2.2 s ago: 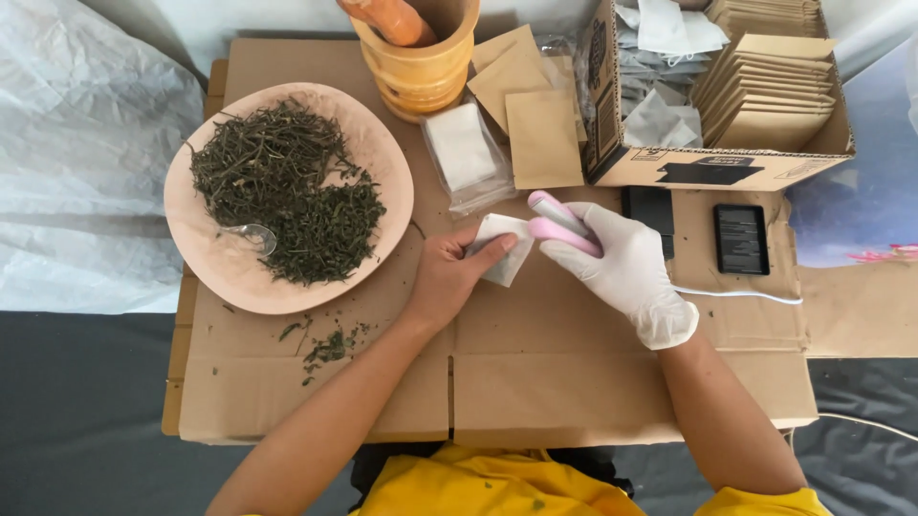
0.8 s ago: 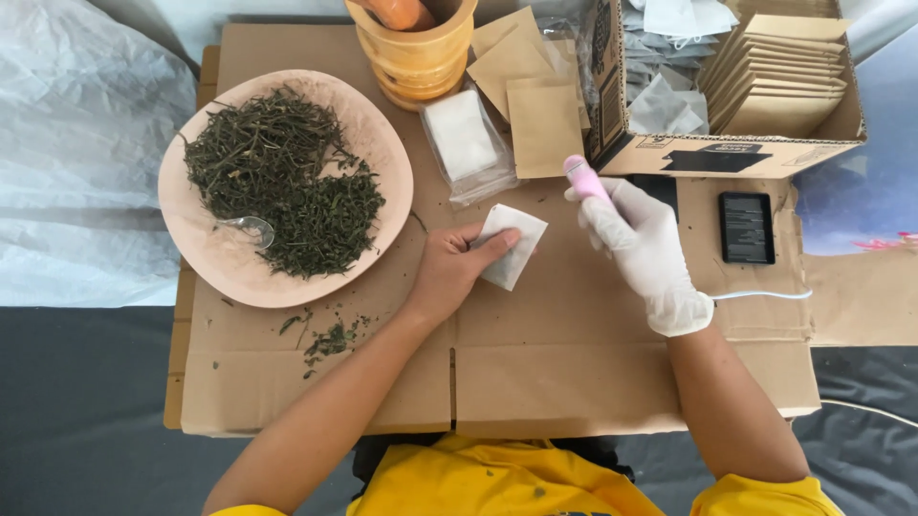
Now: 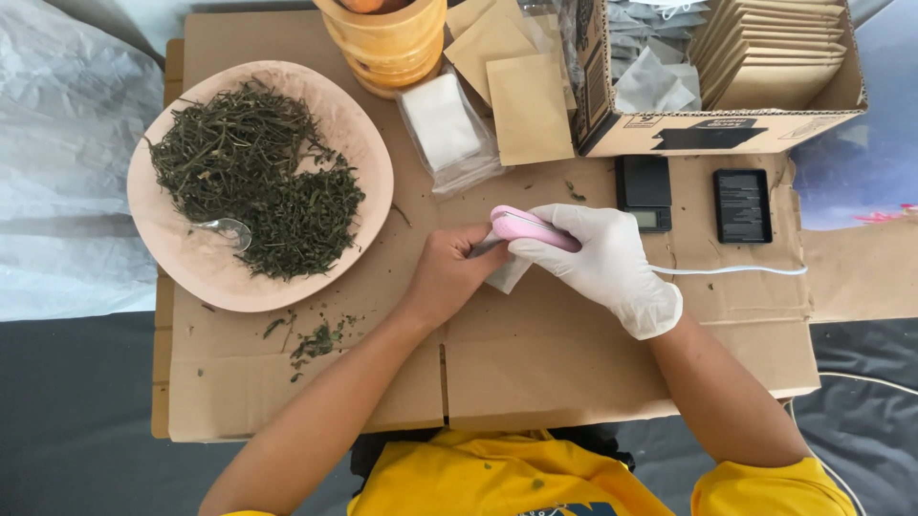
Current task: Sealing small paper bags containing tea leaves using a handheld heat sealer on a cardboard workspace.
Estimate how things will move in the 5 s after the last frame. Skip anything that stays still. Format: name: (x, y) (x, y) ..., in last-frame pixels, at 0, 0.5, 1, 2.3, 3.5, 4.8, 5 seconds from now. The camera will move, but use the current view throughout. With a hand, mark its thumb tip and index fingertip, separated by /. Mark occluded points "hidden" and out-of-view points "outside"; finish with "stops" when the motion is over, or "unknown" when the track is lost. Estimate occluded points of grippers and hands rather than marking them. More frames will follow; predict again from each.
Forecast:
white filled tea bag: (505, 267) (517, 243) (505, 229) (500, 226) (517, 250) stops
pink handheld heat sealer: (535, 229) (553, 208) (588, 169) (582, 180) (549, 217) (537, 214) (535, 205)
left hand: (512, 243)/(512, 259) (540, 243)/(537, 262) (517, 239)/(522, 244) (514, 234)/(515, 238) (508, 245)/(515, 244) (510, 242)/(515, 260) (512, 241)/(517, 256)
right hand: (511, 248)/(524, 213) (529, 222)/(541, 200) (567, 183)/(568, 171) (567, 192)/(571, 178) (531, 233)/(540, 210) (522, 218)/(526, 221) (525, 205)/(524, 216)

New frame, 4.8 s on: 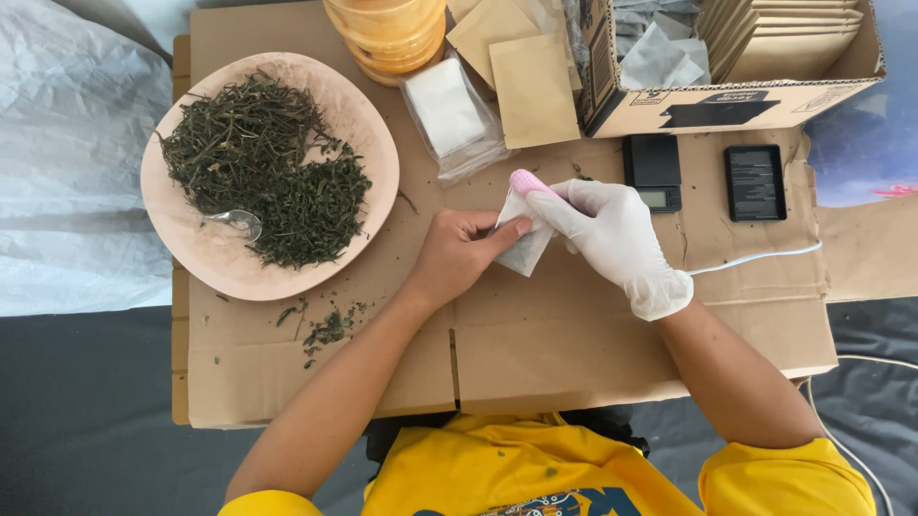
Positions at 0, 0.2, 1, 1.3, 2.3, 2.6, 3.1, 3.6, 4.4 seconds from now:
white filled tea bag: (522, 236) (524, 232) (528, 224) (496, 201) (509, 226) (521, 252) (528, 245) (521, 228) (521, 243)
pink handheld heat sealer: (542, 193) (540, 185) (552, 172) (569, 165) (552, 200) (548, 213) (551, 202) (597, 150) (554, 207)
left hand: (516, 224)/(522, 243) (518, 223)/(524, 238) (517, 226)/(523, 228) (498, 196)/(503, 188) (516, 216)/(518, 199) (513, 232)/(521, 228) (520, 232)/(526, 233) (506, 226)/(508, 218) (522, 231)/(528, 233)
right hand: (528, 198)/(532, 202) (530, 185)/(529, 197) (545, 177)/(539, 194) (555, 182)/(557, 172) (529, 231)/(543, 183) (527, 232)/(539, 199) (528, 218)/(544, 193) (575, 150)/(573, 161) (529, 223)/(542, 200)

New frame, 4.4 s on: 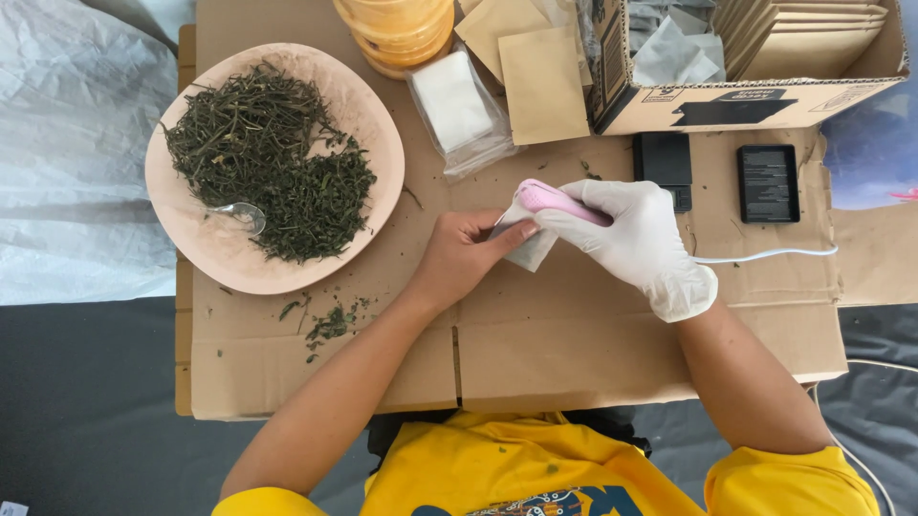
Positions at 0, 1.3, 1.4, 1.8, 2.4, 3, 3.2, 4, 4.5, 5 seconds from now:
white filled tea bag: (526, 239) (521, 225) (522, 220) (526, 248) (534, 242) (534, 235) (535, 233) (513, 216) stops
pink handheld heat sealer: (561, 204) (573, 187) (579, 179) (554, 209) (555, 203) (553, 192) (554, 188) (566, 192) stops
left hand: (528, 227)/(534, 230) (521, 222)/(524, 216) (520, 222)/(525, 215) (524, 232)/(531, 225) (529, 233)/(529, 246) (529, 229)/(528, 249) (531, 229)/(530, 251) (513, 215)/(518, 221) (520, 222)/(520, 204) (528, 224)/(529, 206)
right hand: (536, 219)/(549, 197) (533, 219)/(543, 172) (542, 204)/(552, 165) (532, 235)/(541, 201) (530, 222)/(537, 206) (539, 200)/(543, 192) (542, 196)/(546, 190) (539, 215)/(547, 189) (549, 200)/(555, 197) (537, 222)/(551, 174)

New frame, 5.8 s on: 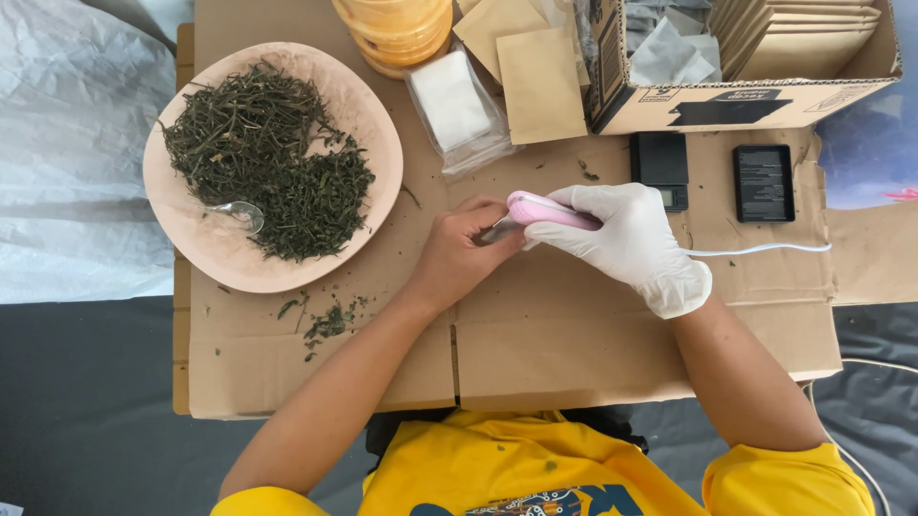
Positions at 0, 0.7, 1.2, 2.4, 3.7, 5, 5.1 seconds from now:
white filled tea bag: (501, 231) (532, 241) (527, 227) (525, 251) (523, 251) (520, 228) (514, 232)
pink handheld heat sealer: (552, 214) (555, 202) (579, 173) (556, 212) (547, 210) (576, 177) (558, 201)
left hand: (530, 232)/(528, 223) (534, 230)/(531, 245) (527, 223)/(521, 238) (525, 237)/(528, 237) (527, 239)/(535, 230) (519, 228)/(521, 215) (516, 230)/(519, 222)
right hand: (531, 233)/(544, 201) (540, 217)/(551, 195) (549, 188)/(560, 159) (536, 242)/(542, 204) (520, 226)/(525, 200) (551, 201)/(560, 168) (533, 233)/(539, 188)

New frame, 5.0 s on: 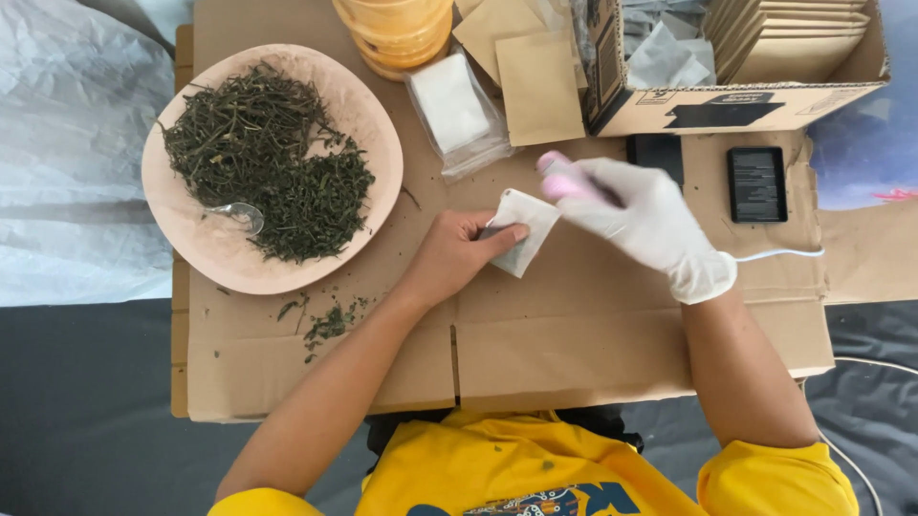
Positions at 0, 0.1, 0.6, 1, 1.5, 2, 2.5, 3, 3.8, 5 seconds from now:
white filled tea bag: (519, 232) (513, 236) (518, 257) (517, 253) (520, 244) (513, 260) (518, 256) (518, 251) (515, 234) (521, 258)
pink handheld heat sealer: (575, 182) (557, 205) (547, 221) (550, 215) (578, 187) (545, 220) (547, 218) (552, 211) (572, 194) (546, 223)
left hand: (519, 232)/(520, 219) (515, 234)/(518, 226) (519, 243)/(530, 237) (518, 246)/(526, 239) (514, 246)/(519, 236) (517, 245)/(523, 233) (519, 246)/(530, 235) (517, 245)/(526, 234) (513, 234)/(517, 222) (513, 243)/(522, 244)
right hand: (550, 205)/(559, 174) (533, 237)/(539, 193) (521, 241)/(531, 208) (527, 236)/(531, 207) (554, 209)/(558, 187) (524, 245)/(535, 207) (521, 235)/(529, 207) (532, 230)/(538, 202) (542, 210)/(549, 171) (526, 244)/(541, 209)

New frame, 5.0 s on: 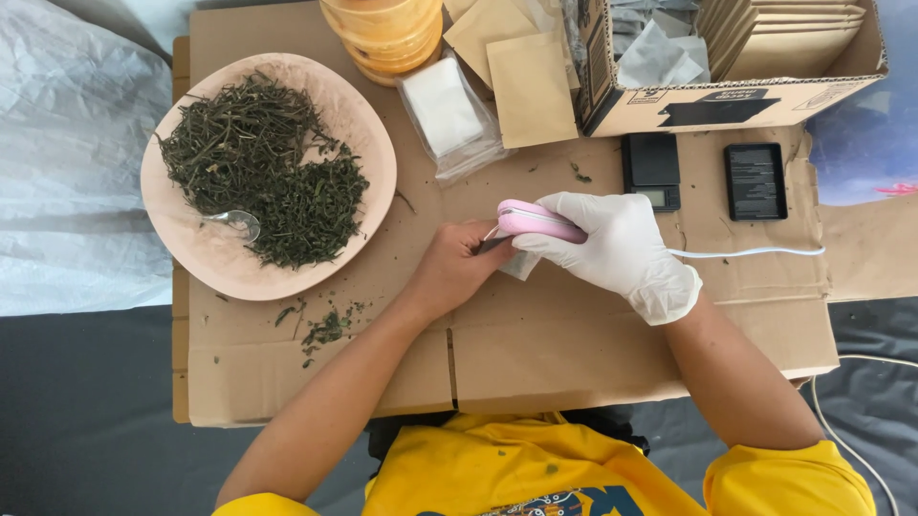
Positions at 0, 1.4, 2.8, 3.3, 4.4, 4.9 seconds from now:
white filled tea bag: (518, 258) (518, 253) (476, 201) (470, 209) hidden hidden
brown paper envelope: (532, 90) (532, 90) (532, 90) (483, 98) (498, 212) (502, 214)
left hand: (509, 243)/(519, 244) (512, 245)/(519, 234) (479, 197)/(461, 181) (474, 201)/(461, 161) (534, 215)/(507, 161) (535, 213)/(517, 162)
right hand: (521, 244)/(535, 209) (520, 234)/(538, 201) (559, 173)/(552, 147) (532, 196)/(532, 164) (539, 204)/(527, 189) (507, 230)/(518, 216)

